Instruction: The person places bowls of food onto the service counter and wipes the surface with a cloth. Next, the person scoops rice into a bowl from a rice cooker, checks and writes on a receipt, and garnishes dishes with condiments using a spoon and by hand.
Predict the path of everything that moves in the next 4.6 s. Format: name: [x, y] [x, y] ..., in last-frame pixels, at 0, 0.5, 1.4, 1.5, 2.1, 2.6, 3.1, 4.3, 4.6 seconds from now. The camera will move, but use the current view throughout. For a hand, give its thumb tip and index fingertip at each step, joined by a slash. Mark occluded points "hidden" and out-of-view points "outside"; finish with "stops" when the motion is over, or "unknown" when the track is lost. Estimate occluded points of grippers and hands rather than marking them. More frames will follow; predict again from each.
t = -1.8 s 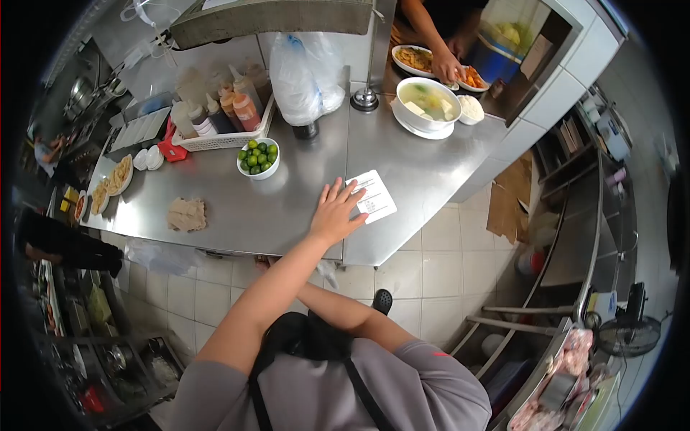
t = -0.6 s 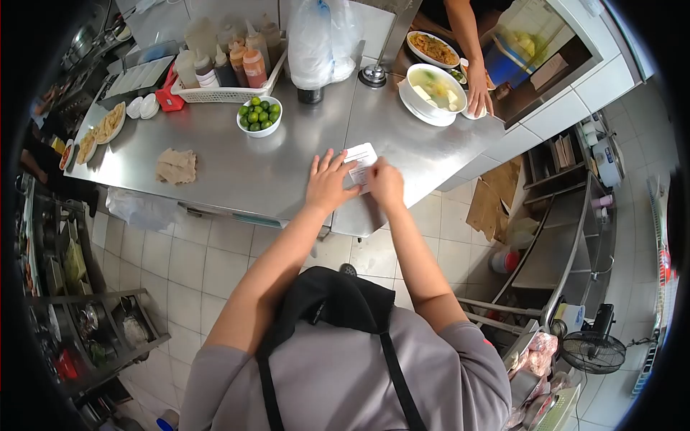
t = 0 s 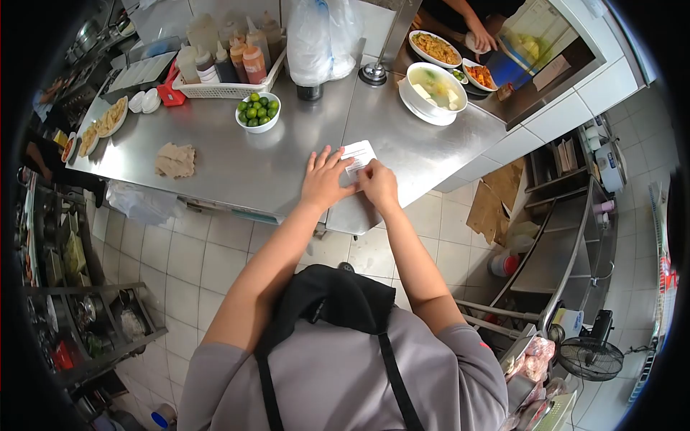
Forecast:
white paper receipt: [359, 159] [359, 159] [359, 159] [359, 159] [359, 159] [359, 159] [359, 159] [328, 143] [283, 131]
short brown marker: [379, 166] [376, 170] [422, 165] [422, 165] [421, 165] [421, 166] [407, 164] [369, 146] [324, 130]
right hand: [365, 170]/[370, 171] [376, 169]/[379, 172] [420, 167]/[427, 164] [420, 168]/[426, 164] [419, 167]/[426, 163] [420, 167]/[426, 163] [396, 159]/[396, 167] [350, 149]/[353, 149] [304, 133]/[307, 134]

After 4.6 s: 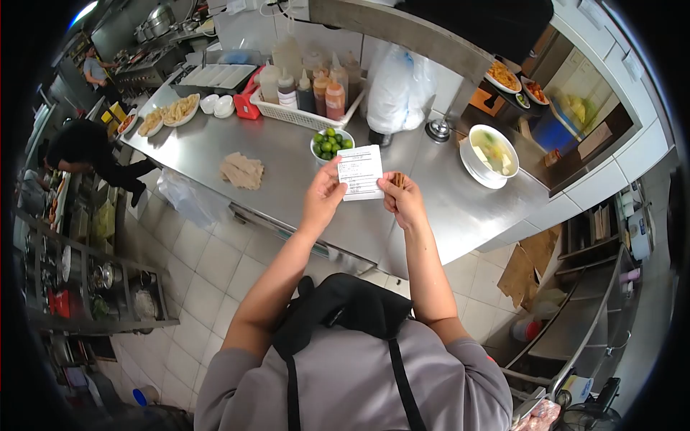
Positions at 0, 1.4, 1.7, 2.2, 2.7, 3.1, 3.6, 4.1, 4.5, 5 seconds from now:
white paper receipt: [360, 172] outside outside outside outside outside outside hidden hidden hidden
short brown marker: [398, 180] hidden hidden hidden hidden hidden hidden hidden hidden [297, 187]
left hand: [347, 185]/[342, 159] outside [310, 34]/[315, 10] [251, 184]/[251, 163] [247, 229]/[239, 207] [278, 279]/[265, 250] [218, 275]/[210, 253] [155, 262]/[153, 253] [137, 200]/[146, 198] [105, 151]/[109, 151]
right hand: [380, 179]/[382, 180] [409, 235]/[407, 240] [387, 237]/[390, 243] [343, 226]/[343, 217] [351, 249]/[351, 242] [379, 264]/[376, 255] [339, 238]/[334, 228] [304, 205]/[304, 201] [264, 175]/[264, 168] [235, 156]/[239, 150]

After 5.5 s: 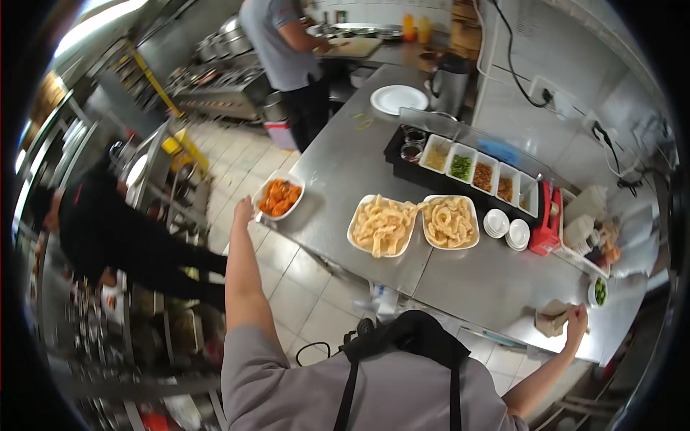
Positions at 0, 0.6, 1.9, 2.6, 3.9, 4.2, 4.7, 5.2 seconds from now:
beige wiping cloth: [553, 318] [577, 303] [575, 311] [575, 311] hidden [536, 319] [565, 342] [572, 345]
white bowl of orange glazed food: [279, 197] [269, 202] [525, 309] [523, 306] [537, 303] [552, 289] [530, 282] [540, 288]
left hand: [250, 195]/[250, 198] [243, 206]/[248, 212] [522, 292]/[516, 294] [520, 287]/[511, 290] [528, 290]/[520, 292] [539, 282]/[531, 285] [517, 284]/[510, 291] [574, 329]/[564, 331]
right hand: [572, 310]/[574, 316] [599, 325]/[602, 313] [557, 286]/[558, 274] [551, 286]/[552, 283] [569, 300]/[562, 292] [554, 302]/[547, 292] [580, 333]/[567, 326] [582, 342]/[573, 340]

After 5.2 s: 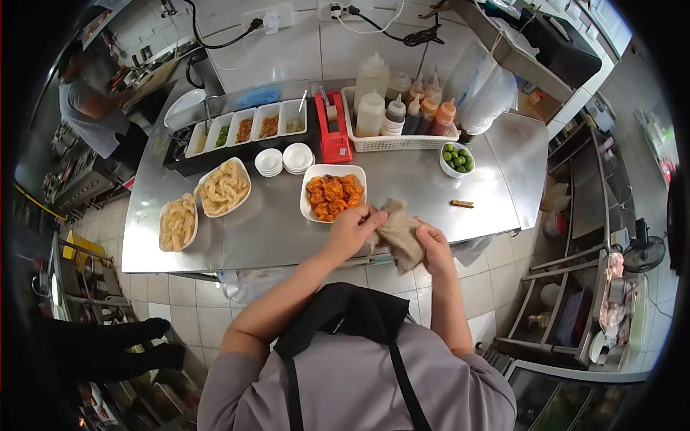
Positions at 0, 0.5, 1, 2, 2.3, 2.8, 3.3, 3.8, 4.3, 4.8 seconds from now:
beige wiping cloth: [399, 235] [430, 230] [334, 261] [367, 242] [384, 246] [356, 250] [323, 234] [310, 226] [293, 250] [395, 250]
white bowl of orange glazed food: [334, 194] [334, 194] [334, 194] [352, 191] [363, 182] stops
white bowl of pale crackers: [224, 187] [224, 187] [222, 189] [254, 209] [264, 206] [264, 206] [264, 206] [274, 211] [293, 201] [299, 198]
left hand: [383, 216]/[377, 225] [396, 216]/[397, 223] [219, 212]/[221, 211] [251, 233]/[253, 229] [231, 230]/[230, 225] [234, 217]/[233, 218] [226, 204]/[230, 211] [238, 218]/[242, 225] [256, 211]/[262, 218] [270, 213]/[274, 220]
right hand: [420, 225]/[408, 228] [454, 226]/[448, 202] [322, 229]/[312, 241] [361, 216]/[351, 224] [379, 212]/[368, 228] [346, 222]/[342, 228] [319, 218]/[321, 209] [317, 197]/[310, 192] [329, 198]/[287, 200] [438, 227]/[394, 224]

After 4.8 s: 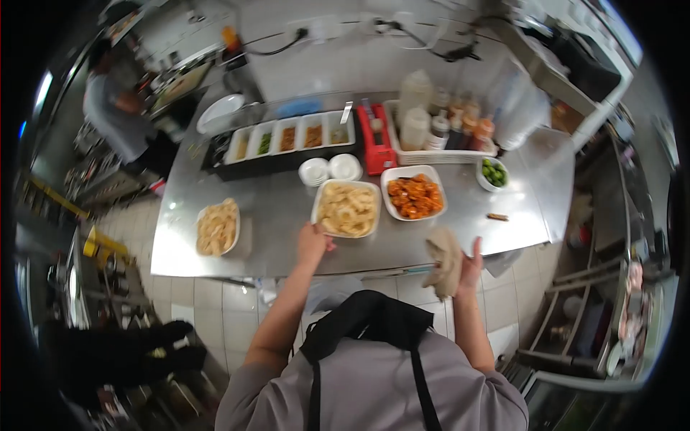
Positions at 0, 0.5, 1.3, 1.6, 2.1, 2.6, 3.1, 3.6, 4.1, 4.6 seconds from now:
beige wiping cloth: [443, 261] [376, 252] [229, 242] [307, 261] [458, 219] [454, 212] [449, 204] [443, 194] stops
white bowl of pale crackers: [218, 227] [218, 227] [278, 232] [265, 223] [277, 212] stops
metal condiment spoon: hidden hidden hidden hidden hidden hidden hidden hidden [347, 119] [441, 169]
left hand: [318, 222]/[322, 229] [191, 252]/[197, 253] [244, 255]/[252, 256] [236, 245]/[243, 244] [255, 234]/[261, 233] [253, 249]/[247, 244] [256, 248]/[250, 245] [259, 247]/[254, 245] stops
right hand: [482, 240]/[443, 236] [417, 218]/[383, 222] [274, 221]/[248, 233] [342, 229]/[312, 242] [471, 209]/[472, 204] [323, 123]/[321, 121] [311, 119]/[312, 118] [325, 130]/[328, 129] [368, 123]/[364, 123] [456, 194]/[453, 184]

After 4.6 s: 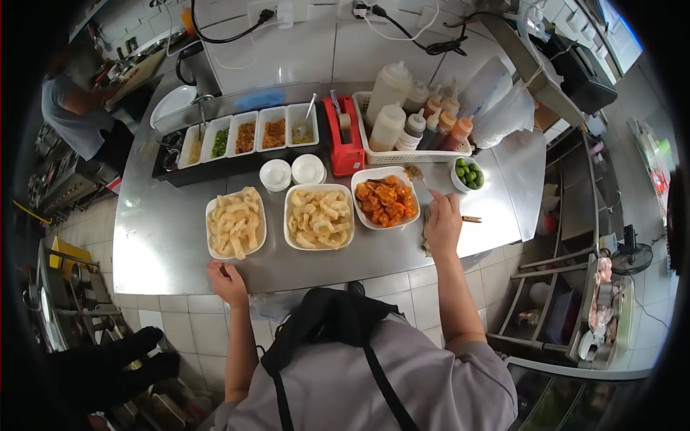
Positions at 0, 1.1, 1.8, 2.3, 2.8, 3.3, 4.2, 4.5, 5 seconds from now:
beige wiping cloth: [427, 228] [427, 228] [427, 228] [427, 228] [427, 228] [427, 228] [428, 233] [370, 266] [465, 268]
metal condiment spoon: [420, 180] hidden [321, 122] [409, 174] [318, 134] [274, 130] stops
left hand: [225, 266]/[220, 261] [225, 264]/[216, 263] [227, 265]/[219, 260] [226, 264]/[219, 260] [225, 265]/[219, 262] [226, 265]/[219, 262] [218, 272]/[220, 267] [280, 274]/[283, 271] [396, 299]/[396, 274]
right hand: [435, 206]/[432, 195] [282, 134]/[286, 132] [345, 130]/[339, 127] [429, 191]/[424, 185] [337, 143]/[332, 138] [298, 132]/[299, 126] [442, 203]/[443, 201] [376, 270]/[373, 268] [460, 251]/[460, 246]

